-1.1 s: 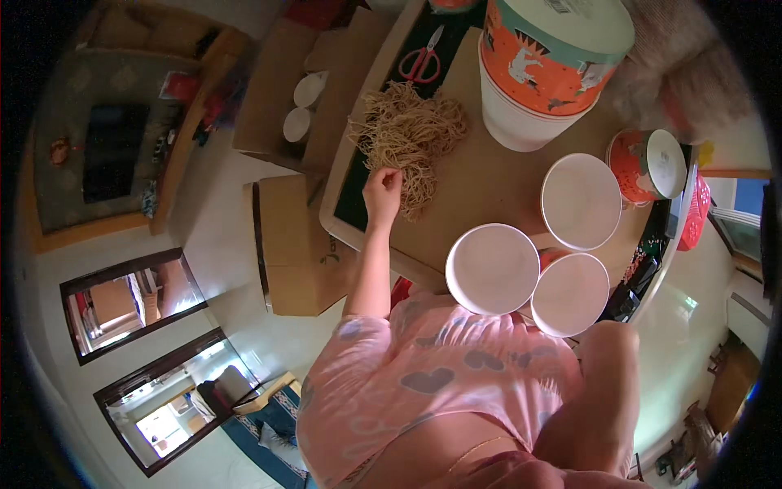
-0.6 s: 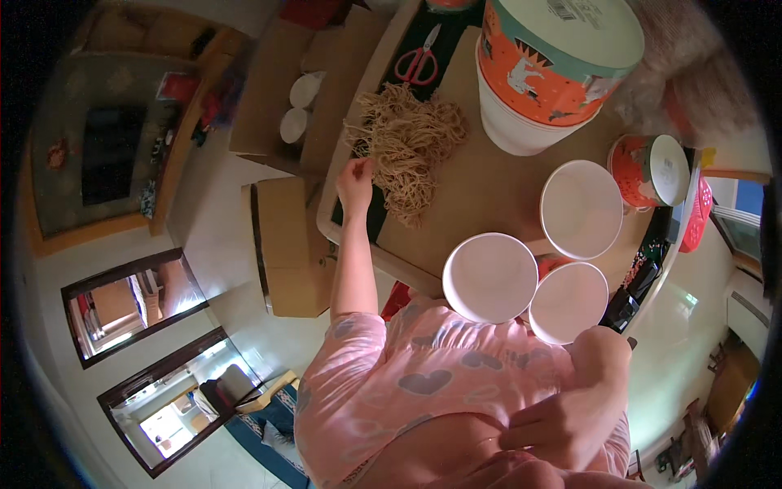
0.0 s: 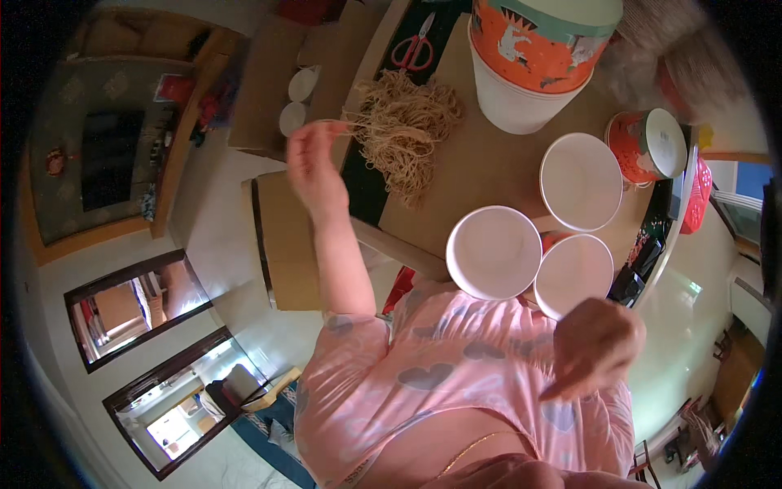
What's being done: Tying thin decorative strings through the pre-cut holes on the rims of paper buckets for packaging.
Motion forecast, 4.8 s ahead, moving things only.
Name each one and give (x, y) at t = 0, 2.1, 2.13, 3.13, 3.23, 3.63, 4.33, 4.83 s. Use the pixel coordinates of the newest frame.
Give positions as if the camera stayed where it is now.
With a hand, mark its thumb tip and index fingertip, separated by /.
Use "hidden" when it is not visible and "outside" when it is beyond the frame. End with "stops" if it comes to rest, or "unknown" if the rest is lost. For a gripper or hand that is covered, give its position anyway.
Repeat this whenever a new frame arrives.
orange paper bucket with white interior: (494, 252) (471, 234) (468, 234) (459, 231) (459, 230) (463, 246) (462, 243) (465, 230)
thin tan twine string: (346, 126) (545, 298) (543, 298) (512, 264) (504, 259) (484, 241) (483, 244) (491, 236)
left hand: (318, 137)/(321, 134) (468, 280)/(471, 271) (461, 279)/(467, 269) (476, 249)/(476, 238) (463, 248)/(466, 235) (460, 251)/(464, 229) (468, 257)/(474, 234) (484, 238)/(488, 229)
right hand: (570, 385)/(547, 393) (556, 289)/(553, 283) (552, 287)/(551, 282) (516, 268)/(521, 263) (507, 261)/(512, 255) (486, 247)/(492, 241) (488, 249)/(493, 246) (499, 242)/(502, 238)

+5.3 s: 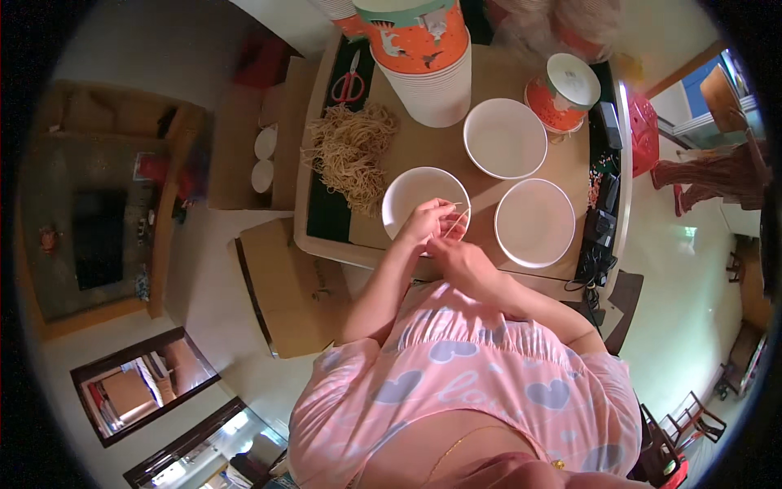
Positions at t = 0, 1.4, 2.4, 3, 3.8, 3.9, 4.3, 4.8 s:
orange paper bucket with white interior: (425, 205) (422, 189) stops
thin tan twine string: (456, 221) (455, 206) (452, 214) (448, 216) (444, 212) (444, 213) (441, 209) (439, 207)
left hand: (448, 205)/(453, 208) (446, 217)/(452, 213) (446, 195)/(449, 201) (443, 195)/(446, 198) (442, 201)/(448, 201) (443, 202)/(448, 202) (434, 202)/(439, 201) (433, 204)/(436, 204)
right hand: (439, 258)/(434, 251) (459, 198)/(459, 196) (458, 202)/(460, 199) (458, 207)/(455, 197) (453, 202)/(453, 201) (453, 202)/(453, 200) (450, 210)/(451, 202) (448, 210)/(449, 202)

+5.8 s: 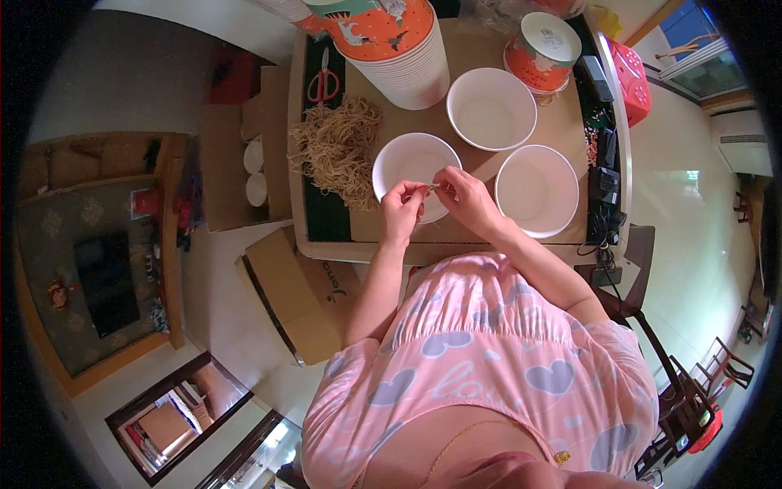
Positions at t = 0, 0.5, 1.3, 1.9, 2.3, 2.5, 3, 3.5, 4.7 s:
thin tan twine string: (431, 187) (428, 188) (425, 192) (438, 193) (447, 213) (451, 221) (454, 232) (424, 202) (420, 184)
left hand: (423, 187)/(426, 188) (421, 190)/(422, 190) (418, 191)/(419, 194) (432, 195)/(432, 197) (436, 220)/(437, 223) (444, 237)/(443, 241) (449, 263)/(448, 266) (408, 223)/(416, 221) (419, 189)/(426, 187)
right hand: (442, 192)/(441, 181) (437, 193)/(438, 188) (436, 193)/(434, 189) (448, 191)/(448, 185) (459, 207)/(460, 201) (462, 209)/(461, 203) (461, 207)/(463, 203) (436, 156)/(436, 150) (452, 219)/(445, 215)

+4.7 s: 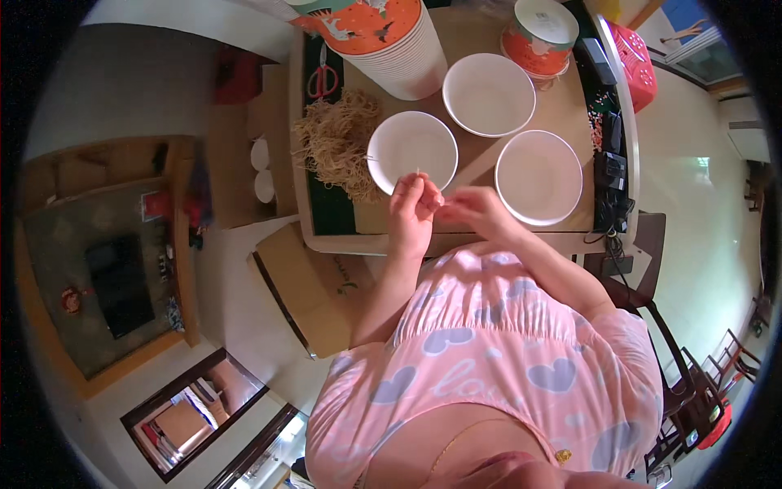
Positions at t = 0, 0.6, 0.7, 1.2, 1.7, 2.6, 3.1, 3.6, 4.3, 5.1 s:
orange paper bucket with white interior: (412, 154) (403, 158) (397, 154) (405, 168) (409, 168) (412, 169) (412, 166) (412, 164) (412, 165) (408, 170)
thin tan twine string: (417, 175) (488, 179) (476, 194) (396, 206) (402, 194) (407, 189) (413, 180) (420, 188) (415, 179) (422, 182)
left hand: (416, 180)/(423, 177) (441, 183)/(435, 171) (432, 182)/(428, 170) (414, 180)/(408, 169) (424, 189)/(423, 177) (434, 190)/(433, 178) (434, 187)/(424, 160) (434, 193)/(443, 164) (443, 191)/(445, 185) (438, 190)/(442, 180)
right hand: (451, 209)/(445, 206) (560, 168)/(558, 158) (548, 211)/(548, 195) (446, 185)/(449, 184) (439, 181)/(441, 175) (448, 182)/(449, 176) (449, 170)/(448, 174) (451, 172)/(453, 176) (453, 193)/(456, 188) (455, 188)/(456, 181)

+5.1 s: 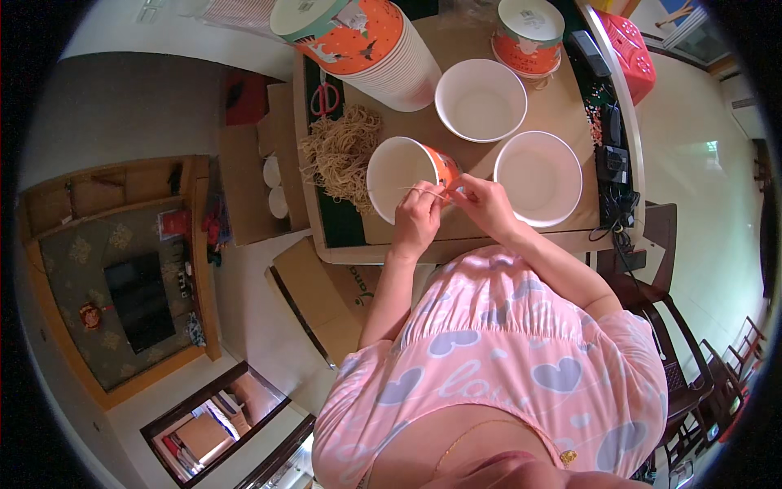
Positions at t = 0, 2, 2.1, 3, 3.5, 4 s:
thin tan twine string: (422, 191) (434, 188) (431, 182) (420, 176) (431, 178) (431, 176)
left hand: (438, 197)/(441, 188) (438, 188)/(440, 182) (438, 185)/(439, 182) (454, 164)/(452, 163) (421, 173)/(417, 174) (421, 175)/(416, 174)
right hand: (454, 194)/(455, 187) (453, 187)/(453, 179) (456, 184)/(454, 177) (444, 143)/(440, 143) (450, 180)/(447, 177) (445, 181)/(447, 177)

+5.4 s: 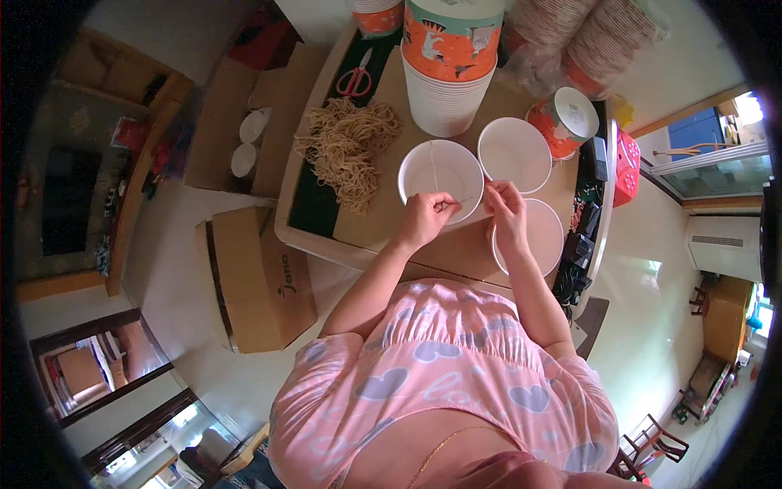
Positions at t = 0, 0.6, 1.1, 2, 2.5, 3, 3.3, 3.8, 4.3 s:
thin tan twine string: (436, 186) (436, 188) (446, 195) (450, 205) (447, 199) (448, 210) (450, 206) (449, 210) (450, 216)
left hand: (458, 208)/(455, 207) (455, 208)/(451, 207) (435, 194)/(439, 178) (442, 216)/(444, 215) (448, 200)/(436, 213) (438, 219)/(447, 207) (452, 223)/(453, 217) (438, 206)/(439, 207) (445, 221)/(450, 216)
right hand: (482, 193)/(483, 190) (473, 203)/(473, 200) (461, 196)/(464, 196) (460, 200)/(462, 199) (457, 199)/(460, 198) (455, 201)/(458, 199) (458, 201)/(460, 201) stops

